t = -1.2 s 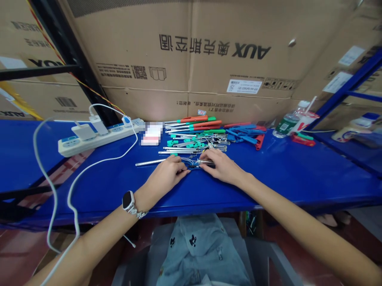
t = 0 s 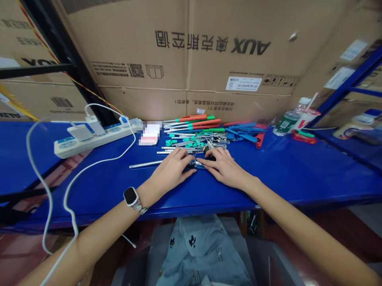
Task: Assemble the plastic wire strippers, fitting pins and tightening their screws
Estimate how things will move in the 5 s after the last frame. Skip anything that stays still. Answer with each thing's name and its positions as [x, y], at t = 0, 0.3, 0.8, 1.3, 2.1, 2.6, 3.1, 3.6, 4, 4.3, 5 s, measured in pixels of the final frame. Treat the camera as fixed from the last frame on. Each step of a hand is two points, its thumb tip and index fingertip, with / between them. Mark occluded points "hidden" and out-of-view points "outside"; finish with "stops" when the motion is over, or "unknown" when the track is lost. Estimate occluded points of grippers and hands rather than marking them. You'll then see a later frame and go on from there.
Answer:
metal rod tool with green fitting and blue cord: [178, 161] [179, 161] [179, 161] [179, 161] [181, 159] [183, 160] [186, 160] [188, 160] stops
black and yellow screwdriver: [207, 149] [207, 149] [206, 153] [208, 156] [211, 154] [209, 158] stops
left hand: [195, 169]/[194, 162] [200, 167]/[197, 162] [198, 166]/[196, 162] [193, 168]/[192, 167] [189, 169]/[187, 155] [192, 165]/[189, 160] [188, 160]/[188, 161] [184, 160]/[186, 166] [186, 160]/[187, 165] [186, 160]/[186, 162] [187, 163]/[185, 167]
right hand: [205, 166]/[195, 160] [205, 165]/[195, 160] [206, 165]/[198, 161] [204, 170]/[200, 166] [211, 164]/[209, 162] [201, 156]/[202, 157] [194, 160]/[194, 162] stops

